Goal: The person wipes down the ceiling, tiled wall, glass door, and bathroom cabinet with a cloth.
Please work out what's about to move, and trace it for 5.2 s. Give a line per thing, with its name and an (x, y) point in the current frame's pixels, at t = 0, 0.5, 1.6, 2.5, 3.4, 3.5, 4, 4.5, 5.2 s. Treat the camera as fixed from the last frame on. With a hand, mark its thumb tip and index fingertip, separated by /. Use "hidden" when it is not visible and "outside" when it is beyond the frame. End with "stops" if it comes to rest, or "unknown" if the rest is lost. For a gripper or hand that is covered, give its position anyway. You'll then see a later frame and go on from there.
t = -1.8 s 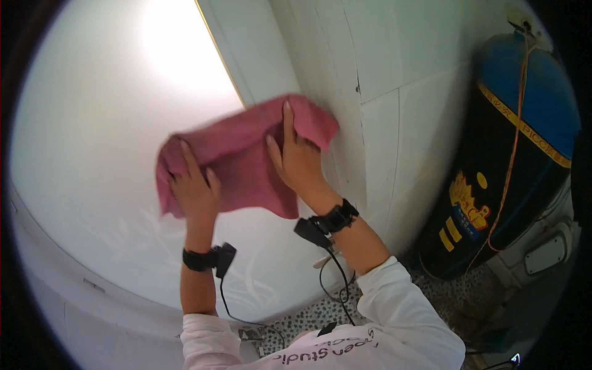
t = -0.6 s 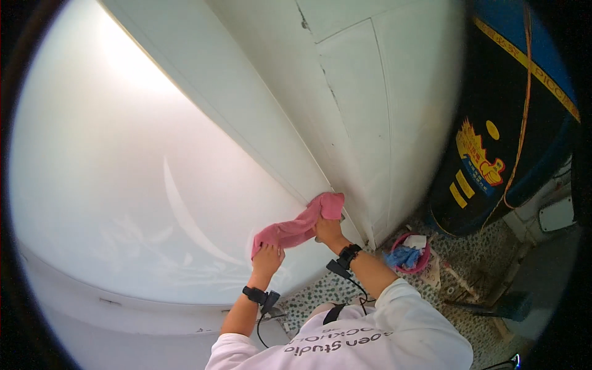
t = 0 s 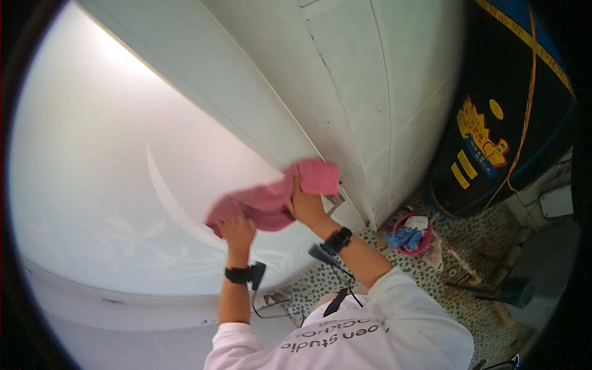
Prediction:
pink cloth: (270, 199) (166, 184) (167, 261) (180, 246) (218, 207) (253, 219) (224, 162) (283, 235) (188, 279)
left hand: (242, 218)/(231, 199) (152, 226)/(119, 208) (168, 261)/(145, 265) (175, 257)/(156, 253) (206, 212)/(181, 199) (246, 222)/(231, 207) (212, 180)/(176, 170) (278, 247)/(273, 239) (195, 286)/(185, 284)
right hand: (281, 199)/(291, 171) (183, 181)/(178, 134) (168, 256)/(157, 243) (190, 234)/(184, 212) (240, 203)/(251, 179) (269, 222)/(282, 201) (253, 145)/(268, 111) (293, 236)/(294, 214) (182, 276)/(173, 273)

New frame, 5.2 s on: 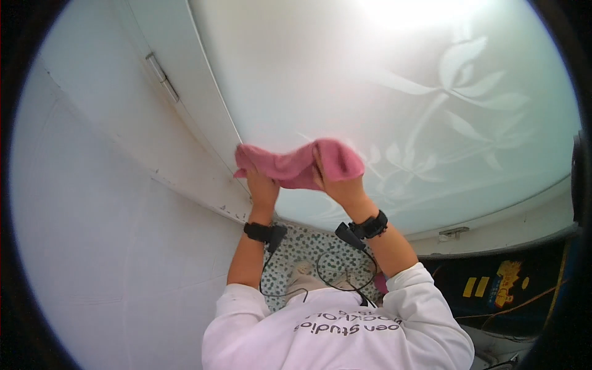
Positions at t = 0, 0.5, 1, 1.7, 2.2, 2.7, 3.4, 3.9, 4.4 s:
pink cloth: (299, 165) (326, 211) (326, 174) (349, 212) (360, 207) (379, 222) (391, 232) (385, 230) (378, 236)
left hand: (273, 171)/(264, 156) (313, 210)/(315, 207) (291, 189)/(303, 177) (332, 210)/(344, 205) (329, 205)/(345, 197) (358, 219)/(368, 214) (371, 219)/(383, 224) (367, 217)/(378, 224) (364, 224)/(369, 231)
right hand: (320, 164)/(319, 149) (336, 215)/(325, 205) (329, 182)/(326, 163) (348, 222)/(353, 212) (361, 219)/(364, 207) (381, 225)/(386, 217) (404, 233)/(406, 226) (402, 230)/(400, 224) (390, 232)/(386, 225)

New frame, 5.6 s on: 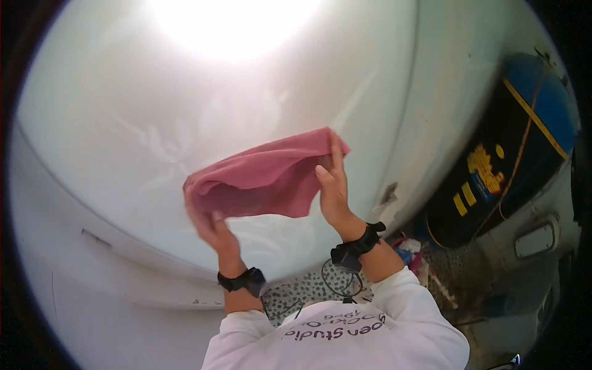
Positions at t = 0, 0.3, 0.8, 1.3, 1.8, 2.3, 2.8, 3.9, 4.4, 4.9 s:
pink cloth: (264, 176) (280, 207) (255, 184) (316, 86) (391, 86) (384, 145) (333, 56) (549, 132) (559, 120) (446, 176)
left hand: (214, 206)/(192, 189) (261, 216)/(238, 205) (228, 198)/(196, 196) (302, 70)/(279, 46) (395, 75)/(390, 48) (397, 148)/(406, 128) (300, 39)/outside (549, 133)/(548, 125) (560, 123)/(559, 119) (452, 188)/(447, 180)
right hand: (314, 170)/(322, 138) (295, 203)/(311, 177) (272, 188)/(273, 155) (339, 89)/(356, 58) (388, 106)/(404, 85) (373, 162)/(382, 144) (346, 60)/(371, 29) (548, 133)/(549, 125) (556, 123)/(556, 118) (460, 184)/(457, 166)

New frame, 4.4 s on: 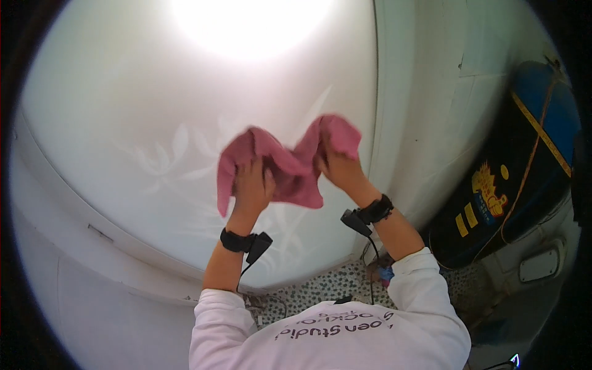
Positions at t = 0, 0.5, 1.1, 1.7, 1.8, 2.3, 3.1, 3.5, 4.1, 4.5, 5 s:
pink cloth: (287, 166) (171, 248) (151, 283) (158, 322) (157, 324) (153, 343) (158, 352) outside outside outside outside
left hand: (293, 176)/(284, 164) (173, 254)/(175, 249) (147, 287)/(147, 285) (160, 334)/(161, 333) (162, 335)/(163, 335) (163, 352)/(163, 351) (163, 354)/(162, 352) outside outside outside outside
right hand: (339, 158)/(341, 136) (178, 253)/(175, 244) (153, 276)/(154, 276) (154, 308)/(156, 309) (152, 313)/(154, 312) (146, 335)/(148, 336) (154, 351)/(156, 352) outside outside outside outside

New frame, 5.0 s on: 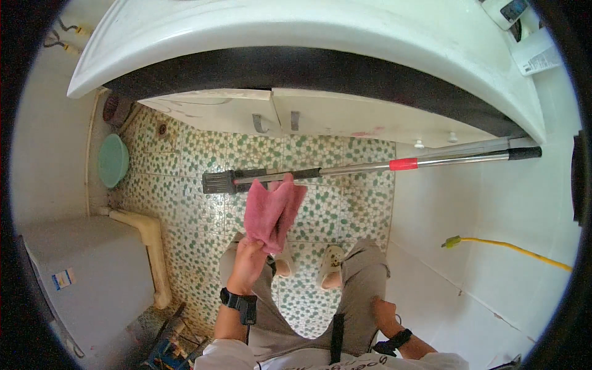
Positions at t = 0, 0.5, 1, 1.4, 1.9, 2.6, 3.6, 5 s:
pink cloth: (273, 211) (241, 275) (239, 264) (260, 229) (288, 201) (396, 88) (327, 111) (420, 78)
left hand: (261, 241)/(268, 233) (221, 286)/(230, 270) (221, 291)/(227, 276) (246, 247)/(252, 237) (280, 217)/(286, 209) (326, 109)/(333, 72) (270, 103)/(263, 72) (382, 82)/(397, 48)
right hand: (371, 312)/(375, 305) outside/(312, 369) outside (296, 267)/(297, 253) (308, 207)/(306, 186) (363, 122)/(409, 86) (396, 110)/(397, 94) (428, 103)/(463, 83)

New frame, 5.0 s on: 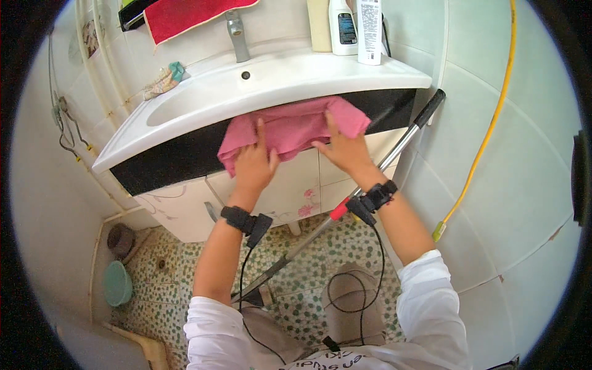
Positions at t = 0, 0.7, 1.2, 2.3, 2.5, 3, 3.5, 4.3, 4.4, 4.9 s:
pink cloth: (291, 129) (339, 122) (209, 150) (309, 128) (248, 148) (214, 169) (310, 130) (291, 128) (320, 125) (362, 137)
left hand: (272, 148)/(257, 119) (317, 142)/(311, 137) (180, 171)/(175, 148) (289, 159)/(278, 151) (223, 175)/(205, 160) (201, 182)/(178, 172) (291, 157)/(277, 154) (270, 148)/(252, 128) (301, 144)/(285, 122) (354, 166)/(353, 142)
right hand: (315, 145)/(328, 112) (358, 129)/(381, 108) (228, 169)/(239, 131) (340, 133)/(353, 108) (276, 159)/(282, 125) (230, 182)/(225, 151) (335, 138)/(355, 114) (316, 135)/(327, 105) (341, 129)/(356, 102) (377, 133)/(392, 118)

